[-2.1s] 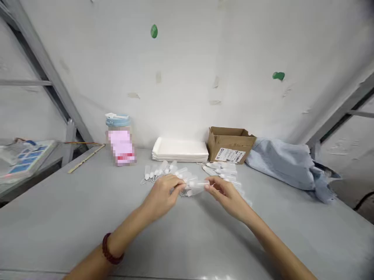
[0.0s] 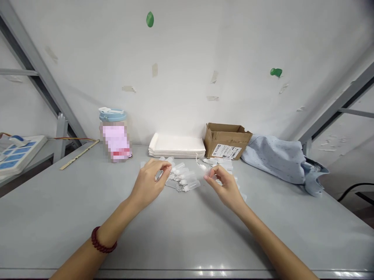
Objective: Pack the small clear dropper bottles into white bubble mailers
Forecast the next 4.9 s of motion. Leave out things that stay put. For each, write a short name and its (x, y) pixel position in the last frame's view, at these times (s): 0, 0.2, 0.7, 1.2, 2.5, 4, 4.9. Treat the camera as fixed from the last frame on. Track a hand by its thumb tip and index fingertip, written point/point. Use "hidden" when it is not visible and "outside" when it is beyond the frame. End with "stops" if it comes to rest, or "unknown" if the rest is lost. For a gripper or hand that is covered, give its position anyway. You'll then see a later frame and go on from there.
small clear dropper bottle: (212, 177) (204, 177) (203, 178) (201, 180) stops
left hand: (170, 168)/(172, 169) (178, 175)/(180, 165) (179, 177)/(182, 174) (182, 180)/(184, 182) (181, 180)/(184, 184) (184, 183)/(187, 186) (186, 182)/(189, 189)
right hand: (207, 175)/(211, 179) (205, 181)/(204, 186) (208, 180)/(205, 187) (207, 182)/(203, 188) (208, 182)/(204, 191) (212, 186)/(205, 195) (208, 183)/(202, 186)

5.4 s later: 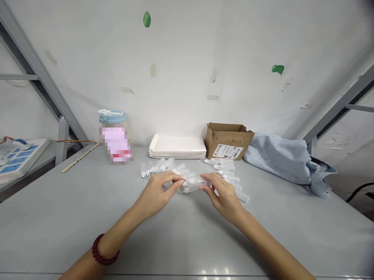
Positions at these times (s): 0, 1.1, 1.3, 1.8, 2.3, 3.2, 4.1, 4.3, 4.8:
small clear dropper bottle: (198, 181) (198, 186) (198, 185) (197, 184) (196, 184) (158, 169) hidden hidden hidden
small clear dropper bottle: (241, 196) (241, 196) (241, 196) (241, 196) (241, 196) (240, 197) (211, 204) (208, 199) (206, 197)
left hand: (182, 182)/(185, 187) (184, 186)/(186, 194) (185, 185)/(186, 193) (182, 181)/(184, 187) (182, 182)/(184, 188) (163, 166)/(164, 166) (190, 189)/(193, 191) stops
right hand: (203, 186)/(200, 178) (204, 189)/(198, 183) (203, 188)/(198, 183) (203, 187)/(199, 180) (198, 189)/(196, 180) (239, 199)/(242, 197) (209, 204)/(212, 206) (206, 201)/(209, 202) (204, 201)/(204, 204)

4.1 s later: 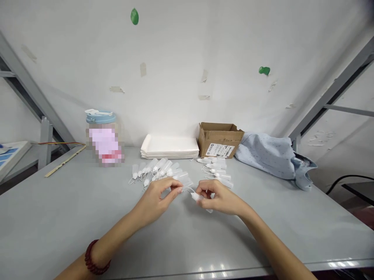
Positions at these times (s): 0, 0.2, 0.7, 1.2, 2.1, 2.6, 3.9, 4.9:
small clear dropper bottle: (202, 201) (199, 197) (197, 195) (197, 195) (197, 194) (196, 195) (194, 190) (193, 195)
left hand: (181, 188)/(185, 190) (183, 191)/(186, 194) (182, 190)/(185, 193) (181, 190)/(184, 194) (181, 191)/(185, 196) (181, 193)/(185, 198) (181, 189)/(180, 200) (181, 193)/(183, 200)
right hand: (200, 202)/(203, 203) (197, 199)/(200, 200) (196, 199)/(196, 202) (196, 199)/(195, 203) (195, 197)/(195, 204) (193, 196)/(193, 205) (192, 193)/(186, 191) (186, 198)/(190, 205)

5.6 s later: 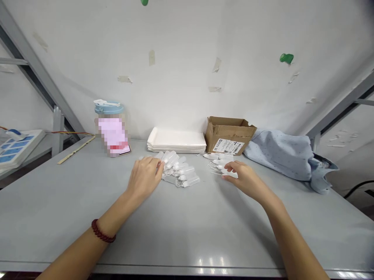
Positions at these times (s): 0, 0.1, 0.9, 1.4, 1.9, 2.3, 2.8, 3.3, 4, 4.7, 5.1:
small clear dropper bottle: (230, 173) (231, 175) (204, 186) (206, 183) (204, 182) (203, 183) (203, 185) (200, 188) (200, 185) (202, 189) (201, 191)
left hand: (162, 163)/(161, 167) (163, 163)/(162, 167) (183, 180)/(187, 181) (182, 177)/(182, 185) (185, 180)/(190, 186) (186, 179)/(189, 187) (187, 180)/(187, 189) (185, 185)/(187, 195) (187, 188)/(190, 183) (187, 187)/(189, 194) (186, 192)/(188, 199)
right hand: (224, 175)/(225, 171) (229, 177)/(228, 174) (201, 190)/(199, 186) (202, 185)/(201, 181) (201, 187)/(199, 181) (201, 188)/(199, 183) (201, 190)/(198, 185) (199, 191)/(195, 188) (199, 189)/(196, 184) (199, 193)/(196, 189) (198, 194)/(194, 192)

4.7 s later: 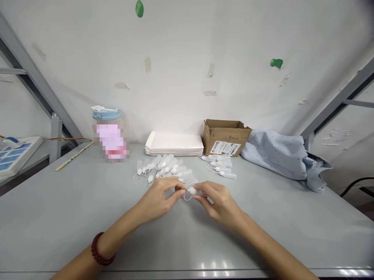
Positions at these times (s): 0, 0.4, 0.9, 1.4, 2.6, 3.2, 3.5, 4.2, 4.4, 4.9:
small clear dropper bottle: (199, 192) (198, 194) (198, 194) (200, 188) (185, 169) (166, 161) (169, 166) stops
small clear dropper bottle: (228, 174) (228, 174) (228, 174) (228, 174) (228, 174) (225, 173) (221, 176) (203, 182) stops
left hand: (184, 190)/(187, 197) (184, 196)/(186, 203) (185, 195)/(186, 204) (184, 188)/(189, 193) (172, 171)/(173, 177) (167, 170)/(169, 171) (170, 171)/(172, 175) (181, 177)/(183, 171) (179, 177)/(183, 178) (180, 178)/(182, 185)
right hand: (197, 196)/(193, 192) (196, 197)/(191, 195) (196, 196)/(190, 194) (200, 190)/(194, 186) (202, 181)/(200, 172) (230, 179)/(224, 177) (225, 180)/(220, 177) (202, 183)/(195, 180) stops

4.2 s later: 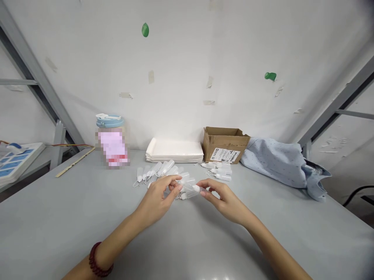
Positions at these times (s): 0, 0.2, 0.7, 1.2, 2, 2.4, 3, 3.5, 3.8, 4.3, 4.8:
left hand: (181, 184)/(183, 179) (179, 184)/(183, 186) (180, 185)/(182, 192) (182, 189)/(183, 193) (182, 190)/(185, 197) stops

